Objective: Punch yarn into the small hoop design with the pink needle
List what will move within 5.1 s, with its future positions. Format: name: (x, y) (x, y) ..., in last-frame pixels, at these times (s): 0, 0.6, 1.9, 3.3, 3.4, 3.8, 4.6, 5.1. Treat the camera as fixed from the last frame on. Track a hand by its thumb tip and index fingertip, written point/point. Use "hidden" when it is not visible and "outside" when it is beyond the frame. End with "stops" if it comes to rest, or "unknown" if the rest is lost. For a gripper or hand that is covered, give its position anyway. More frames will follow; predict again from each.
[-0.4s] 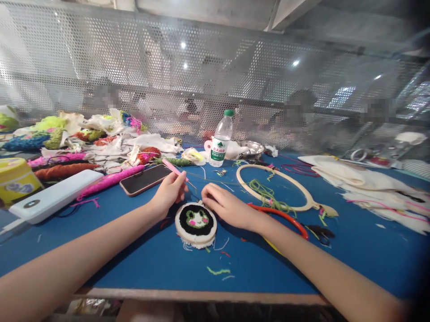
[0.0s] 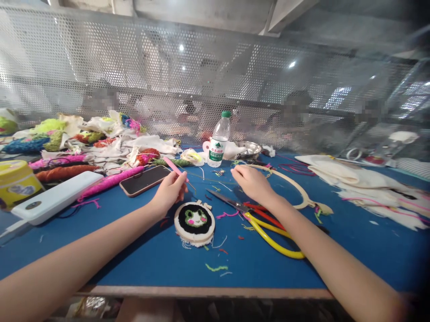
pink punch needle: (177, 172) (178, 172) (179, 172) (203, 189) (208, 194) (222, 185) (236, 165) (241, 165)
left hand: (187, 173)/(187, 181) (188, 174)/(188, 182) (189, 174)/(189, 182) (211, 194)/(206, 207) (218, 204)/(217, 215) (193, 239)/(209, 203) (183, 227)/(195, 198) (191, 218)/(198, 200)
right hand: (232, 171)/(236, 181) (232, 178)/(236, 181) (224, 187)/(224, 191) (214, 182)/(212, 193) (213, 181)/(209, 195) (225, 167)/(223, 177) (236, 162)/(237, 164) (243, 156)/(238, 168)

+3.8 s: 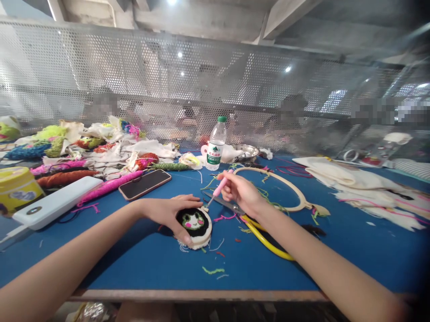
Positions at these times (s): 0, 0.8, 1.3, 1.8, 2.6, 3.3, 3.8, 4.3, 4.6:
small embroidery hoop with frog design: (193, 224) (190, 221) (190, 228) (195, 208) (205, 210) stops
pink punch needle: (219, 188) (232, 168) (237, 169) (236, 167) (238, 189) (233, 197) (232, 201) (220, 211) (214, 211)
left hand: (190, 242)/(206, 207) (181, 230)/(193, 201) (188, 222)/(196, 204) (191, 198)/(189, 195) (200, 221)/(202, 195) (200, 223)/(203, 198) (200, 222)/(204, 198) (200, 223)/(200, 201) (201, 225)/(200, 202)
right hand: (221, 171)/(220, 180) (231, 166)/(233, 167) (238, 159)/(234, 171) (236, 161)/(232, 167) (219, 187)/(225, 189) (215, 198)/(222, 203) (213, 200)/(222, 206) (203, 207)/(212, 212) (200, 210)/(210, 214)

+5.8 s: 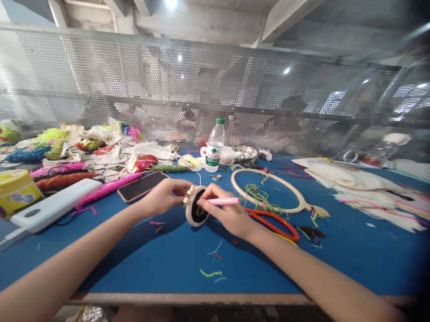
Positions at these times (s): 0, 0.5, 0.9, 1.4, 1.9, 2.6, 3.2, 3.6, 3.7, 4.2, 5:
left hand: (193, 202)/(202, 195) (194, 204)/(200, 196) (197, 204)/(200, 196) (198, 204)/(202, 196) (196, 203)/(199, 202) (188, 205)/(187, 206) (188, 203)/(190, 204) (184, 205)/(187, 207) (184, 205)/(186, 208) (188, 203)/(190, 204) (185, 200)/(183, 206)

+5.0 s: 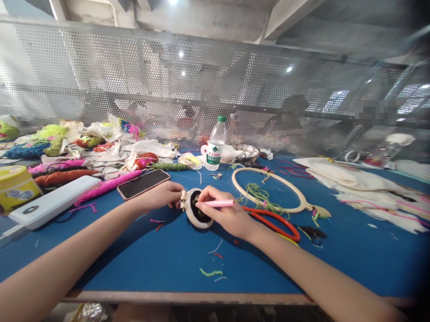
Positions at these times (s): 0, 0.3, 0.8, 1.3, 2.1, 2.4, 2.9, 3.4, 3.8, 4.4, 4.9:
pink punch needle: (216, 203) (216, 204) (216, 204) (215, 204) (215, 205) (215, 205) (213, 207) (214, 212) (218, 216) (220, 215) (223, 214)
left hand: (186, 198)/(183, 205) (181, 199)/(182, 203) (184, 193)/(182, 200) (184, 185)/(184, 191) (187, 182)/(176, 189) (184, 183)/(184, 182) (192, 185)/(187, 200) (199, 200)/(198, 203) (201, 201)/(206, 198) stops

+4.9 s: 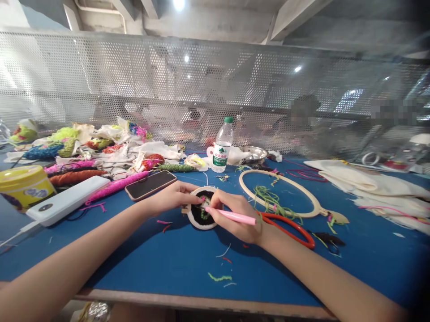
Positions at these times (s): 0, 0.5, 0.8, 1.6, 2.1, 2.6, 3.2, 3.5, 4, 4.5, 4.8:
pink punch needle: (231, 216) (234, 210) (236, 209) (226, 214) (237, 210) (227, 217) (235, 214) (236, 215) (219, 218) (221, 189) (225, 185)
right hand: (210, 210)/(214, 214) (212, 204)/(223, 212) (214, 201)/(225, 212) (206, 206)/(214, 213) (216, 203)/(229, 212) (209, 207)/(218, 215) (215, 205)/(229, 215) (215, 207)/(229, 216) (205, 210)/(211, 217) (211, 198)/(210, 200) (214, 194)/(214, 196)

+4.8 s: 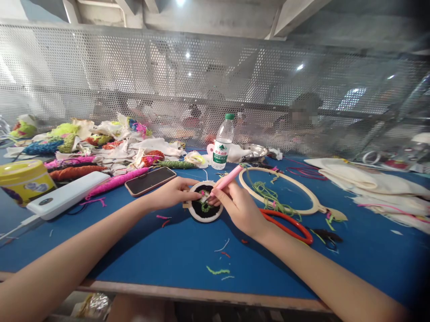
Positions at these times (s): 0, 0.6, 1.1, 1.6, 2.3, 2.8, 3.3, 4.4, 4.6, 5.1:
pink punch needle: (225, 182) (222, 185) (227, 192) (226, 195) (234, 199) (218, 205) (236, 205) (221, 208) (234, 202) (240, 204)
right hand: (214, 190)/(214, 192) (209, 194)/(212, 197) (211, 194)/(219, 204) (210, 196)/(212, 203) (214, 195)/(228, 207) (206, 203)/(215, 210) (215, 199)/(226, 207) (205, 206)/(214, 209) (211, 199)/(224, 207) (217, 199)/(230, 207)

